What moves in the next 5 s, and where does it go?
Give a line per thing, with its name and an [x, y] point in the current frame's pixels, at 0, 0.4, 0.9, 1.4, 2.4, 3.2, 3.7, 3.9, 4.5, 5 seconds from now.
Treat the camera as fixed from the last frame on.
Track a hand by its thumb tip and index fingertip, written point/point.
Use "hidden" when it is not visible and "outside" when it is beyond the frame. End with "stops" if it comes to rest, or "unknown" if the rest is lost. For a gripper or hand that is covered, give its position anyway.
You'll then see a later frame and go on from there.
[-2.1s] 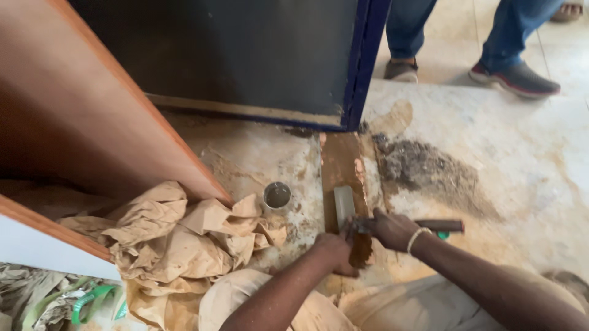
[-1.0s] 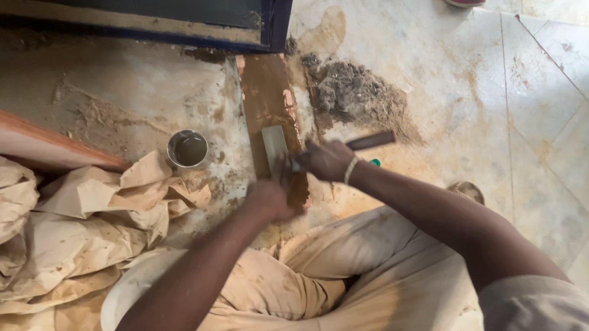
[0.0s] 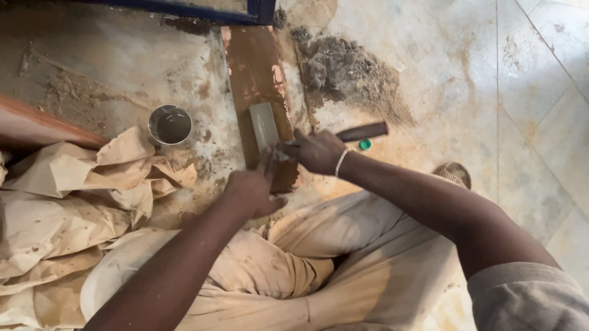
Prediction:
wide chisel with dark wooden handle: [331, 139] [327, 127] [338, 130] [339, 130] [335, 138] [325, 96] [323, 107] [334, 140] [329, 107] [319, 108]
left hand: [282, 206]/[270, 156] [284, 195]/[261, 143] [291, 196]/[271, 148] [296, 194]/[276, 135] [282, 207]/[271, 148] [291, 158]/[264, 119] [299, 169]/[269, 148] [305, 198]/[284, 150] [302, 174]/[277, 128] [290, 170]/[262, 133]
right hand: [295, 160]/[281, 146] [291, 145]/[275, 137] [297, 143]/[290, 139] [299, 145]/[290, 136] [294, 151]/[285, 140] [280, 112]/[276, 104] [282, 119]/[271, 108] [292, 147]/[275, 137] [286, 123]/[281, 119] [280, 121]/[272, 118]

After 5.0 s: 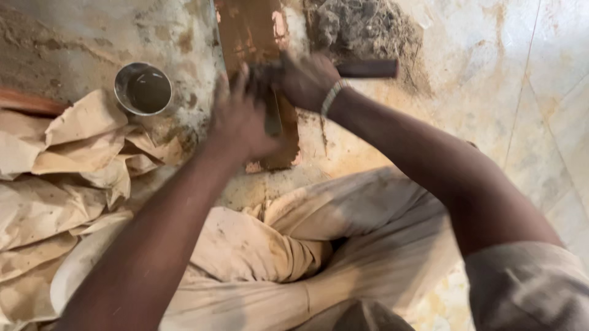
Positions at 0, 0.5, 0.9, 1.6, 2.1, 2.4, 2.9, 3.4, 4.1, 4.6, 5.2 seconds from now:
wide chisel with dark wooden handle: [326, 71] [336, 59] [342, 70] [343, 105] [344, 111] [312, 143] [297, 153] [298, 153] [297, 151] [293, 157] [303, 163]
left hand: [289, 142]/[259, 97] [295, 134]/[280, 74] [297, 147]/[274, 97] [296, 179]/[279, 120] [295, 177]/[279, 122] [260, 140]/[251, 109] [258, 92]/[257, 87] [272, 103]/[266, 91] [253, 86]/[252, 75] [257, 89]/[257, 84] [290, 118]/[280, 107]
right hand: [279, 83]/[270, 79] [290, 76]/[282, 75] [289, 81]/[281, 70] [296, 118]/[285, 107] [294, 122]/[286, 111] [288, 163]/[269, 137] [275, 129]/[270, 149] [281, 123]/[274, 132] [282, 127]/[279, 139] [276, 138]/[275, 148] [291, 146]/[286, 147]

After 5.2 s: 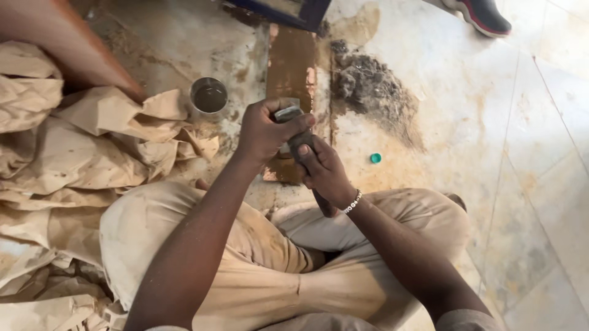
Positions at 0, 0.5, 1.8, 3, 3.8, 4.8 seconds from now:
wide chisel with dark wooden handle: [309, 160] [310, 156] [308, 153] [315, 148] [315, 148] [316, 142]
left hand: [308, 119]/[301, 114] [303, 106]/[294, 103] [306, 109]/[296, 102] [286, 97]/[282, 103] [284, 100]/[282, 102] [292, 103]/[288, 91]
right hand: [303, 145]/[298, 149] [303, 142]/[301, 151] [302, 142]/[301, 150] [309, 136]/[308, 145] [311, 136]/[309, 145] [316, 132]/[310, 142]

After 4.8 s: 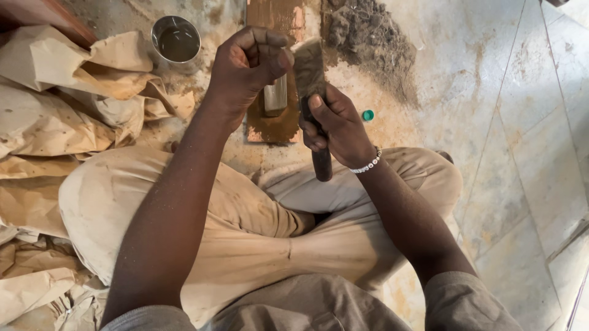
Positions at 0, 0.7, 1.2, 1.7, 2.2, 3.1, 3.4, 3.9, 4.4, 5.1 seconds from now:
wide chisel with dark wooden handle: [316, 109] [325, 106] [322, 107] [320, 108] [320, 107] [319, 110] [334, 113] [331, 119] [324, 120] [326, 122]
left hand: [287, 61]/[280, 45] [196, 21]/[186, 17] [188, 70]/[179, 67] [191, 63]/[180, 57] [189, 53]/[182, 49] [184, 71]/[184, 51] [202, 71]/[201, 53] [197, 79]/[195, 70] [184, 81]/[182, 66] [219, 33]/[205, 31]
right hand: [317, 96]/[309, 108] [327, 92]/[318, 103] [323, 94]/[316, 105] [318, 96]/[313, 104] [315, 99]/[312, 105] [305, 109]/[305, 105] [319, 107]/[318, 107] [311, 120]/[308, 106] [308, 126]/[303, 110] [310, 122]/[313, 116]

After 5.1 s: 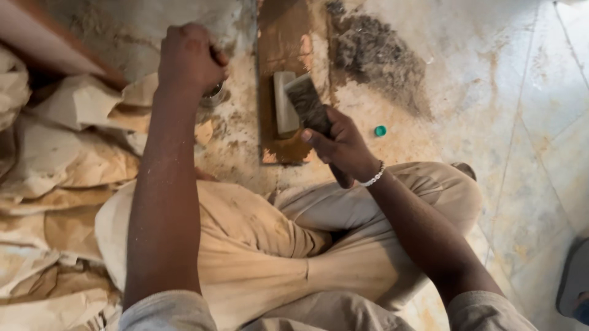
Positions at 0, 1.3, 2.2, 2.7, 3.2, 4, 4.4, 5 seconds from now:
wide chisel with dark wooden handle: [322, 132] [322, 124] [326, 124] [329, 118] [329, 116] [327, 119] [329, 118] [325, 121]
left hand: [219, 55]/[206, 54] [300, 76]/[288, 77] [308, 85]/[284, 89] [309, 75]/[287, 84] [287, 72]/[289, 64] [296, 81]/[292, 75] [286, 92]/[284, 78] [299, 93]/[297, 76]
right hand: [306, 133]/[309, 128] [307, 123]/[310, 122] [305, 129]/[312, 120] [309, 123]/[317, 114] [310, 122]/[317, 112] [305, 125]/[315, 118] stops

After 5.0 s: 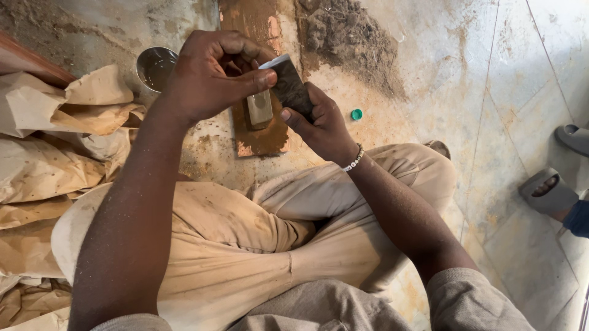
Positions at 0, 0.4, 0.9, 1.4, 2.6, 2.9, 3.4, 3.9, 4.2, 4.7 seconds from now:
wide chisel with dark wooden handle: [303, 109] [300, 114] [299, 116] [301, 113] [303, 111] [303, 109] [299, 126] [306, 111] [304, 107] [304, 113]
left hand: [273, 80]/[269, 61] [275, 74]/[269, 66] [284, 92]/[263, 79] [280, 77]/[273, 69] [272, 74]/[273, 54] [270, 75]/[273, 51] [273, 74]/[271, 51] [274, 72]/[270, 59] [272, 70]/[267, 62] [272, 67]/[270, 55]
right hand: [283, 113]/[288, 106] [278, 117]/[290, 109] [280, 118]/[292, 106] [279, 117]/[288, 109] [281, 111]/[288, 101] [285, 111]/[286, 95] [298, 111]/[289, 118] [290, 103]/[290, 107] [294, 101]/[283, 92] [296, 97]/[285, 76]

